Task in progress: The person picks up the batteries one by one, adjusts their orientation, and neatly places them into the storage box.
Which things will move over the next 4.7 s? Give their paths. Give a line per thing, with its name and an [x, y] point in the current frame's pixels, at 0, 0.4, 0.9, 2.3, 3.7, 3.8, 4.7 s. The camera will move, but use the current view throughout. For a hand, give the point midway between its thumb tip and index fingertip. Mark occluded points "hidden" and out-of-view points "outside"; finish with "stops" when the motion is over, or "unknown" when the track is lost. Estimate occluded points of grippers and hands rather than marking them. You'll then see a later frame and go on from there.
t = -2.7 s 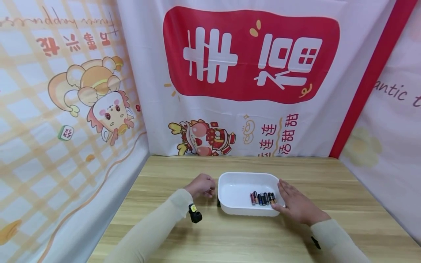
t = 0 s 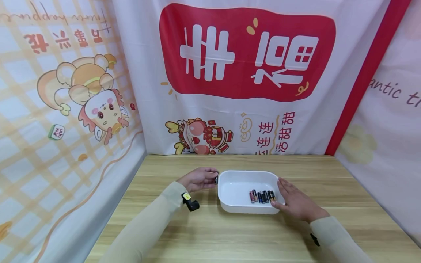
black battery: [216, 180] [225, 178] [233, 177] [242, 190] [247, 197] [247, 197] hidden
left hand: [216, 173] [223, 171] [230, 171] [241, 185] [242, 193] [241, 192] unknown

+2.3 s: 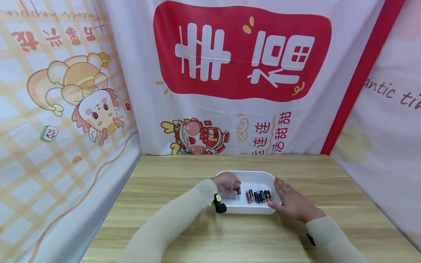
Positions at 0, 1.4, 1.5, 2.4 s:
black battery: [239, 190] [243, 197] [244, 197] hidden

